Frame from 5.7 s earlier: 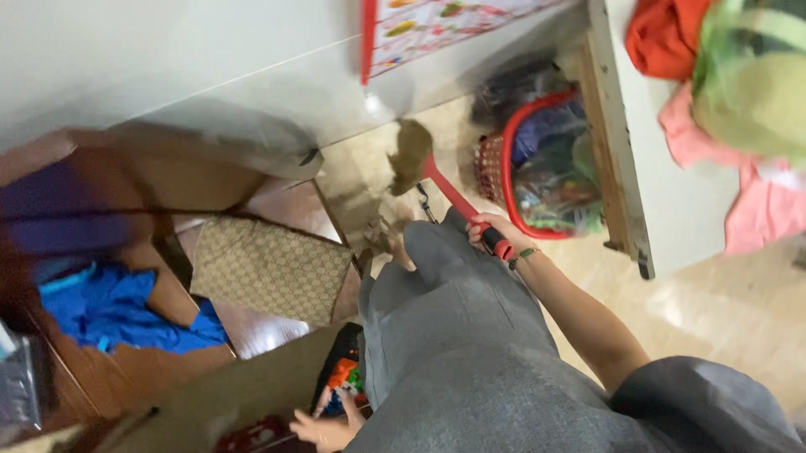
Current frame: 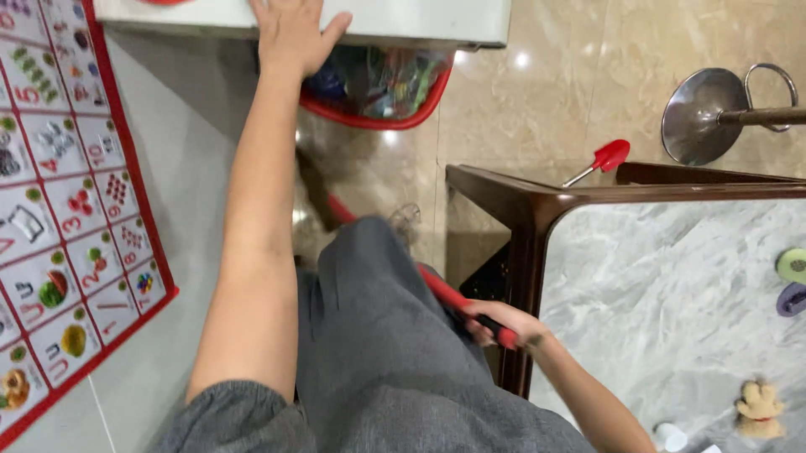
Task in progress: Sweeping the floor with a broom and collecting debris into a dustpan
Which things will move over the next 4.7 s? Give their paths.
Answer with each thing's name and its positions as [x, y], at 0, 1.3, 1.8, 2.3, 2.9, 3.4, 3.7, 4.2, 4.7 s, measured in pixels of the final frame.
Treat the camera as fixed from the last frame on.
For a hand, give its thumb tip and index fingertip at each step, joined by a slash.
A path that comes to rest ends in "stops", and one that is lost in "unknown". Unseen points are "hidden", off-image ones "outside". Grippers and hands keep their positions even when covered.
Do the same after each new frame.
red-handled straw broom: [426, 278] [433, 215] [485, 157] [510, 112] [392, 298] [424, 163] [508, 122] [427, 304] [440, 204]
left hand: [345, 11]/outside [357, 9]/outside [356, 14]/outside [350, 17]/outside [416, 68]/[458, 41] [408, 58]/[452, 41] [407, 54]/[449, 36] [404, 57]/[450, 36] [438, 50]/[477, 3]
right hand: [462, 308]/[457, 310] [468, 301]/[462, 289] [482, 222]/[481, 197] [483, 248]/[493, 229] [314, 331]/[332, 345] [365, 204]/[384, 192] [360, 210]/[394, 206] [316, 359]/[350, 358] [365, 272]/[383, 255]

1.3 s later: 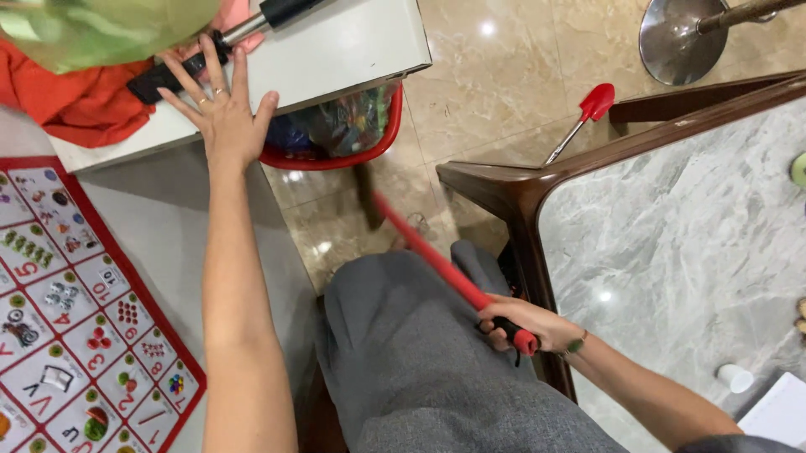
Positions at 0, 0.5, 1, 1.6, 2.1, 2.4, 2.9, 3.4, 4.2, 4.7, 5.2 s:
red-handled straw broom: [418, 242] [456, 165] [461, 122] [403, 333] [397, 192] [461, 132] [443, 323] [425, 225] [489, 154] outside [546, 105]
left hand: [280, 90]/[240, 43] [279, 97]/[241, 46] [275, 101]/[239, 55] [353, 119]/[382, 83] [343, 112]/[376, 84] [340, 110]/[372, 81] [339, 114]/[372, 82] [366, 97]/[387, 44] [376, 86]/[389, 35] [373, 72]/[387, 27] [376, 69]/[389, 26]
right hand: [474, 316]/[467, 304] [472, 228]/[466, 203] [476, 259]/[482, 235] [332, 391]/[360, 393] [352, 250]/[370, 231] [346, 262]/[380, 244] [351, 408]/[384, 396] [372, 314]/[386, 290] [427, 174]/[436, 176] [503, 88]/[506, 86] [498, 114]/[500, 118]

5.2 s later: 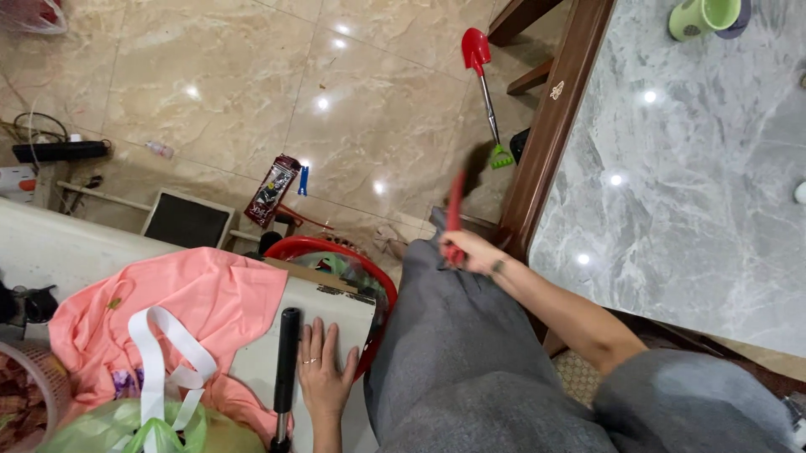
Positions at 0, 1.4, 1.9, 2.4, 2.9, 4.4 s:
red-handled straw broom: [456, 201] [324, 24] outside outside [391, 63] [349, 103]
left hand: [354, 348]/[333, 326] [347, 339]/[324, 322] [340, 281]/[304, 271] [342, 283]/[306, 276] [338, 271]/[299, 260] [326, 265]/[283, 270]
right hand: [437, 243]/[441, 244] [370, 59]/[380, 60] [469, 12]/[468, 1] outside [443, 78]/[452, 78] [421, 64]/[434, 63]

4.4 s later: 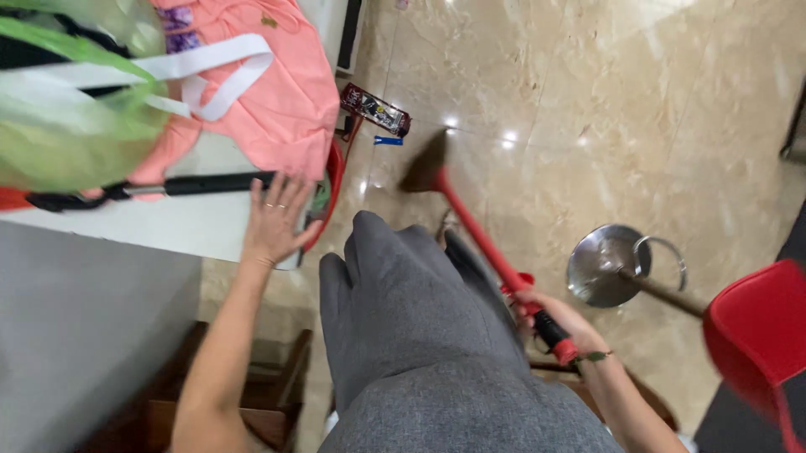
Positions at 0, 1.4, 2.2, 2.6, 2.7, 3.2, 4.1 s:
red-handled straw broom: [474, 228] [457, 235] [535, 242] [498, 236] [525, 219] [582, 161] hidden
thin red fabric strip: [351, 136] [425, 162] [497, 151] [605, 55] stops
left hand: [322, 220]/[313, 181] [313, 210]/[282, 171] [314, 213]/[286, 175] [314, 211]/[280, 179] [315, 211]/[278, 180] [312, 211]/[279, 180] [408, 165]/[402, 166]
right hand: [512, 292]/[512, 300] [507, 265]/[506, 274] [585, 298]/[576, 291] [571, 274]/[556, 265] [585, 259]/[574, 249] [607, 232]/[608, 214] unknown

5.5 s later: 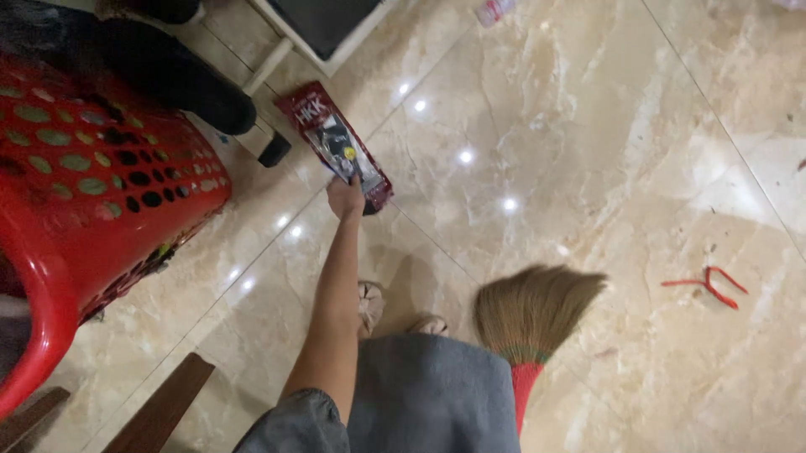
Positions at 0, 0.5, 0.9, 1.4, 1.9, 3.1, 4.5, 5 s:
dark red HKK plastic packet: [335, 145] [440, 264] hidden hidden hidden hidden hidden hidden
left hand: [353, 173]/[349, 181] [414, 326]/[407, 323] unknown

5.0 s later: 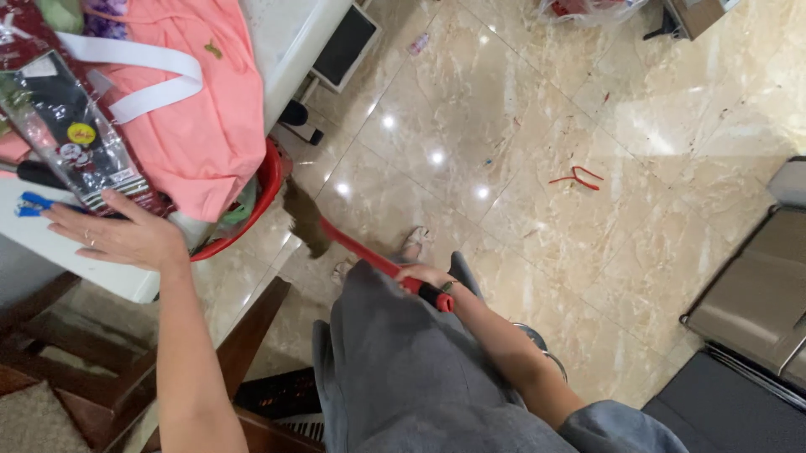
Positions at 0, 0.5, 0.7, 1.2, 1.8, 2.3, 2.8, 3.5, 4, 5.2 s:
red-handled straw broom: [355, 248] [512, 170] [479, 206] [497, 229] [492, 110] [509, 87] [503, 14] [550, 6] [571, 5] outside
small clear pink bottle: [419, 43] [419, 43] [419, 43] [419, 43] hidden hidden outside outside stops
left hand: [101, 195]/[51, 209] [102, 199]/[55, 214] [97, 194]/[48, 209] [80, 208]/[34, 219] [69, 235]/[24, 251] [317, 131]/[291, 87] outside outside outside outside
right hand: [394, 279]/[386, 271] [502, 225]/[504, 218] [492, 280]/[490, 263] [518, 287]/[518, 276] [514, 184]/[504, 168] [506, 128]/[504, 137] [524, 95]/[516, 87] [550, 62]/[540, 57] [551, 59]/[553, 53] [542, 10]/[530, 10]

